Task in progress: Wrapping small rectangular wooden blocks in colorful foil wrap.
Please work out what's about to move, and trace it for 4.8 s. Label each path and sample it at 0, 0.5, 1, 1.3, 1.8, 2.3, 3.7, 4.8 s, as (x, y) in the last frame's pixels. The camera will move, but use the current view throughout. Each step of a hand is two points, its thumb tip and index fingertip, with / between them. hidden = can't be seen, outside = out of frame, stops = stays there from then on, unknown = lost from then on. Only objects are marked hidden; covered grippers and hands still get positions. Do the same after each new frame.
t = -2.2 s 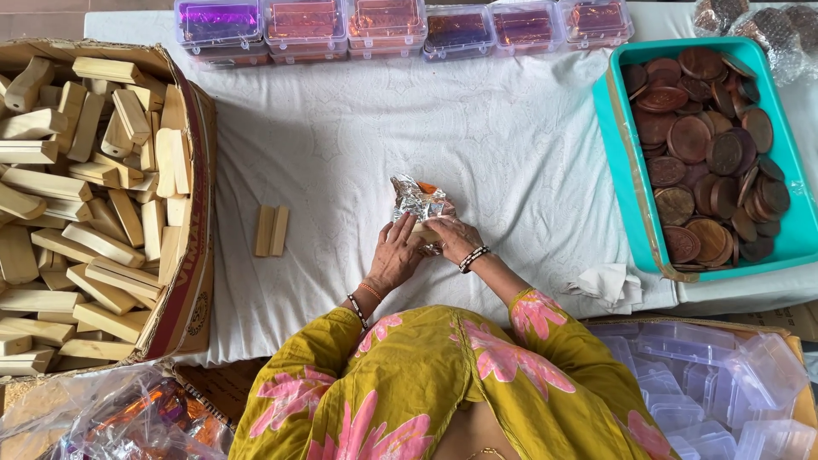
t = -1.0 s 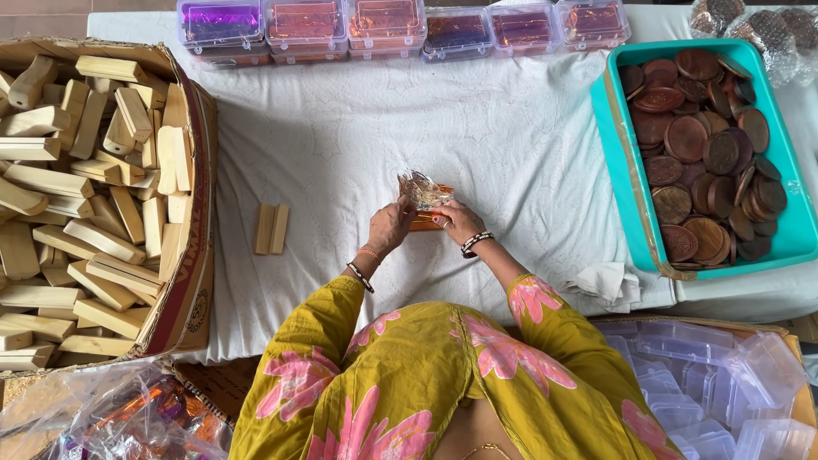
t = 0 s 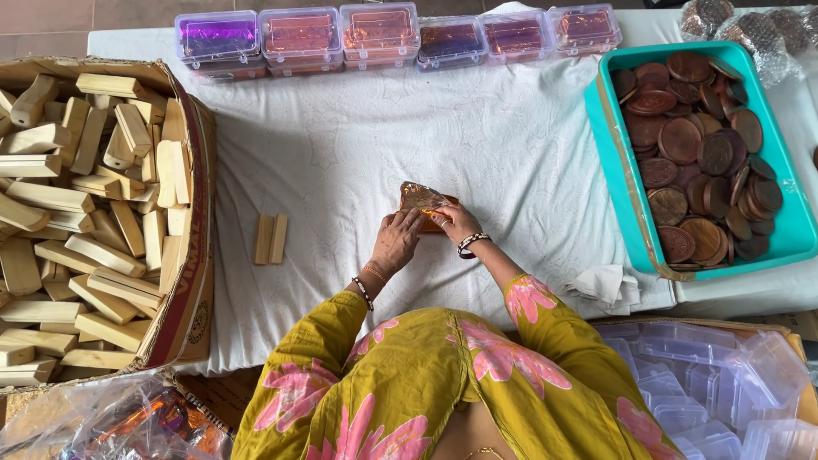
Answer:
wooden blocks in orange foil wrap: (427, 211) (429, 212) (427, 211) (425, 207) (421, 205) (423, 196) (420, 183) (422, 200)
left hand: (418, 236)/(424, 211) (411, 224)/(422, 205) (414, 227)/(420, 206) (415, 229)/(420, 205) (410, 222)/(409, 200) (411, 206)/(407, 192) (415, 203)/(409, 180) (392, 185)/(388, 168)
right hand: (433, 217)/(435, 212) (446, 211)/(451, 208) (435, 230)/(436, 218) (433, 229)/(430, 209) (439, 216)/(431, 201) (445, 205)/(433, 194) (426, 195)/(431, 178) (438, 205)/(437, 210)

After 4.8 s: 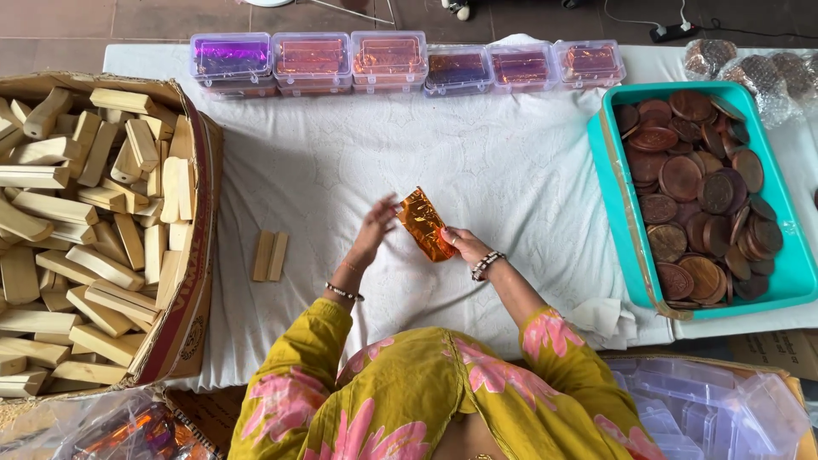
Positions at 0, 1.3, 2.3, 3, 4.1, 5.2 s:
wooden blocks in orange foil wrap: (426, 225) (418, 241) (423, 266) (432, 258) (599, 231) (597, 240)
left hand: (397, 210)/(394, 192) (426, 242)/(411, 235) (413, 256)/(417, 252) (405, 244)/(408, 242) (376, 252)/(380, 248) (280, 256)/(246, 240)
right hand: (441, 231)/(440, 235) (429, 258)/(437, 235) (437, 272)/(429, 255) (445, 276)/(446, 251) (590, 248)/(614, 239) (573, 288)/(590, 279)

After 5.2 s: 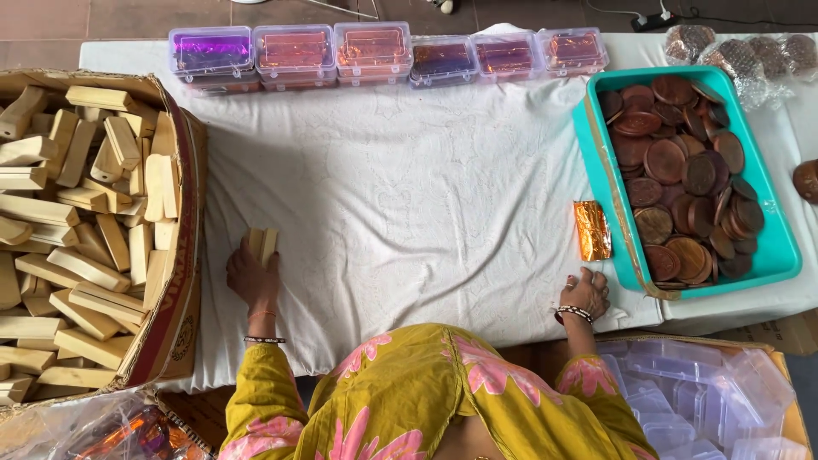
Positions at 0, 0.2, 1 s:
pair of pale wooden blocks: (261, 252) (260, 249) (352, 243)
left hand: (277, 253)/(242, 237) (278, 252)/(243, 238) (356, 252)/(341, 228)
right hand: (568, 278)/(584, 268) (573, 280)/(579, 267) (509, 265)/(519, 250)

